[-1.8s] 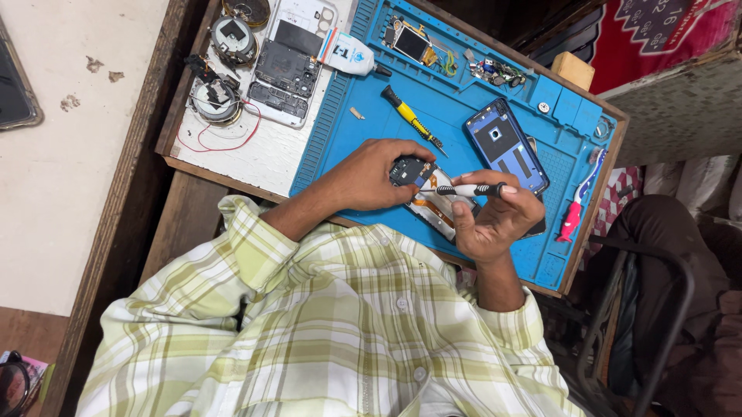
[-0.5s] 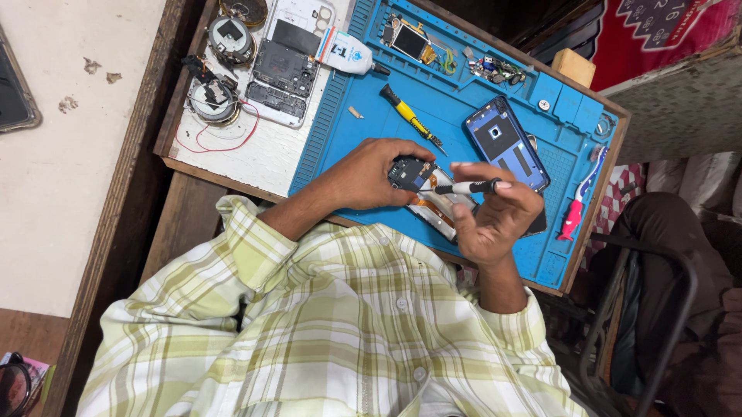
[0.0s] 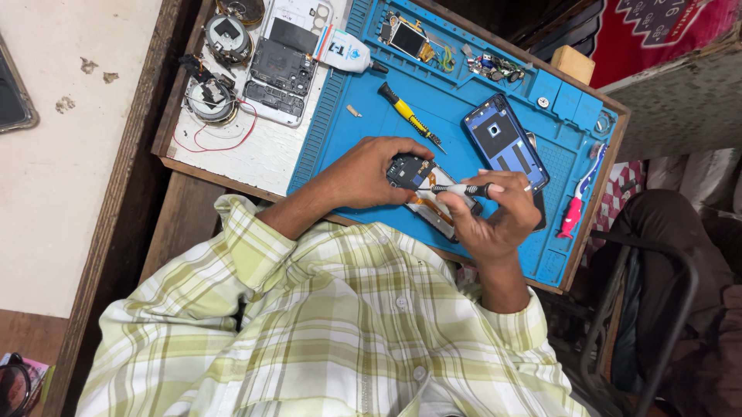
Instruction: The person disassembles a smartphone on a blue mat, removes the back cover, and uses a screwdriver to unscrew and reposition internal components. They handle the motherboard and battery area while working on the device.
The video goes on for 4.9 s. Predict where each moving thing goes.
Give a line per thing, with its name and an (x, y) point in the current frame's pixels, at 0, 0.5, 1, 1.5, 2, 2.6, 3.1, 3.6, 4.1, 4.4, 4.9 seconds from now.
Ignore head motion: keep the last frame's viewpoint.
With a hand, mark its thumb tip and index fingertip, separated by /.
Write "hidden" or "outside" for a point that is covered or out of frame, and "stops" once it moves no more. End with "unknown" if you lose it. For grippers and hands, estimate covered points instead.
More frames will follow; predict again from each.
black and white precision screwdriver: (458, 189) (445, 187) (452, 186) (453, 185) (492, 180) (555, 165) (580, 158) (601, 176) (593, 170) stops
opened smartphone with orange flex cables: (430, 196) (427, 196) (427, 196) (427, 195) (431, 196) (434, 196) (434, 194) (427, 203) (434, 202) (435, 206) (439, 208)
left hand: (414, 202)/(430, 156) (411, 203)/(429, 157) (412, 205)/(428, 158) (410, 204)/(428, 156) (415, 187)/(430, 156) (421, 192)/(430, 157) (423, 187)/(429, 145) (415, 161)/(412, 162) (414, 155)/(418, 159) (414, 160)/(423, 161) (416, 162)/(428, 165)
right hand: (441, 194)/(495, 186) (438, 194)/(476, 183) (437, 189)/(486, 181) (431, 190)/(482, 182) (485, 181)/(546, 176) (554, 162)/(599, 172) (579, 152)/(614, 176) (619, 169)/(646, 185) (607, 164)/(632, 181) stops

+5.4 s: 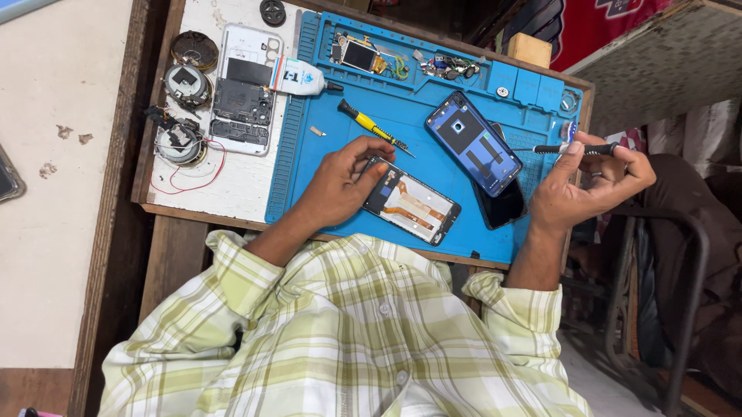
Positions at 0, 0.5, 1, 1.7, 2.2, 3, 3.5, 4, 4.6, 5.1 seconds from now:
black and white precision screwdriver: (566, 148) (536, 149) (490, 158) (458, 158) (533, 202) hidden hidden hidden (446, 178) (444, 181)
left hand: (387, 167)/(391, 149) (407, 212)/(411, 147) (407, 207)/(409, 146) (398, 191)/(396, 181) (380, 163)/(381, 154) (370, 146)/(373, 135) (377, 151)/(371, 141) (377, 154)/(376, 141) (388, 179)/(391, 168) (386, 178)/(391, 169)
right hand: (581, 141)/(609, 154) (552, 142)/(586, 149) (509, 150)/(542, 141) (473, 144)/(501, 137) (564, 203)/(579, 185) outside/(605, 413) (533, 396)/(589, 393) unknown

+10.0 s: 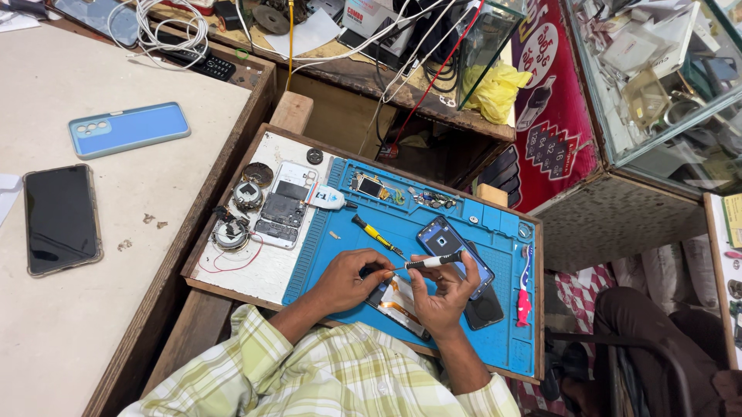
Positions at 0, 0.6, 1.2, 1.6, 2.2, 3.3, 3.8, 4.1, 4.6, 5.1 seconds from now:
black and white precision screwdriver: (430, 262) (429, 259) (431, 261) (431, 262) (432, 265) (408, 258) (399, 259) (396, 255) (381, 259) (388, 256)
left hand: (390, 275)/(390, 268) (390, 274)/(389, 268) (391, 276)/(390, 271) (390, 277)/(389, 272) (392, 283)/(394, 266) (364, 231)/(381, 230) (365, 230)/(381, 229) (364, 230)/(380, 229) stops
right hand: (410, 269)/(461, 246) (408, 267)/(459, 242) (408, 270)/(460, 244) (407, 270)/(461, 244) (409, 271)/(466, 245) (392, 270)/(434, 244) (385, 272)/(417, 245) (384, 265)/(410, 243) (366, 274)/(392, 249) (381, 267)/(405, 245)

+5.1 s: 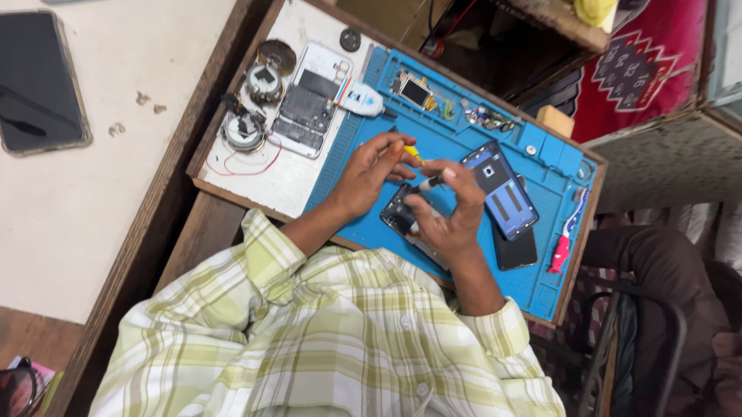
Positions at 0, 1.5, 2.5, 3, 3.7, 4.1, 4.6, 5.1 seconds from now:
black and white precision screwdriver: (427, 184) (435, 180) (437, 183) (443, 182) (454, 180) (462, 182) stops
left hand: (399, 142)/(415, 141) (396, 141)/(415, 142) (397, 139)/(414, 140) (397, 141)/(414, 141) (399, 205)/(400, 196) (391, 201)/(396, 193) (395, 202)/(396, 189) (396, 198)/(395, 188)
right hand: (415, 194)/(450, 175) (418, 188)/(455, 167) (425, 191)/(462, 171) (432, 189)/(472, 169) (443, 186)/(486, 167) (451, 187)/(494, 168) (449, 183)/(491, 164) (449, 182)/(492, 162)

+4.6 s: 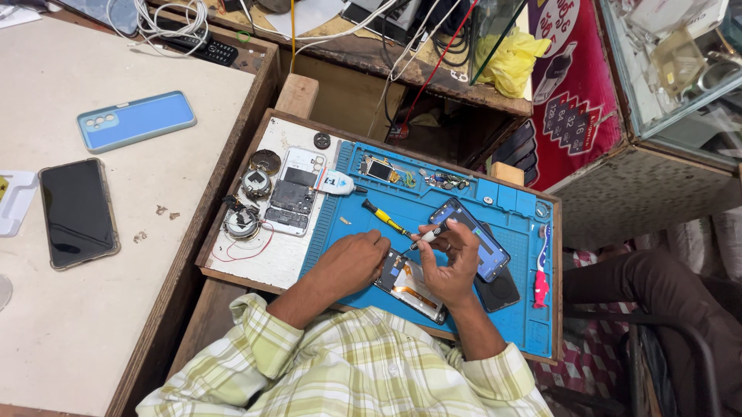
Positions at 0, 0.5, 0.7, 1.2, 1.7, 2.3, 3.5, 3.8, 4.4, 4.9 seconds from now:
black and white precision screwdriver: (428, 237) (427, 236) (433, 237) (459, 252) (456, 252) (455, 252) (432, 255) (431, 254) (418, 247) (426, 248)
left hand: (379, 265)/(378, 254) (379, 261)/(376, 253) (385, 264)/(382, 255) (394, 269)/(394, 260) (395, 272)/(395, 264) (395, 278)/(399, 266) (390, 279)/(387, 266) (390, 280)/(387, 266) (391, 277)/(394, 256) (388, 272)/(394, 251)
right hand: (419, 240)/(447, 220) (418, 240)/(446, 218) (425, 242)/(456, 220) (450, 256)/(488, 238) (448, 256)/(483, 238) (445, 258)/(481, 239) (424, 262)/(454, 245) (422, 263)/(451, 245) (402, 257)/(428, 234) (409, 261)/(439, 234)

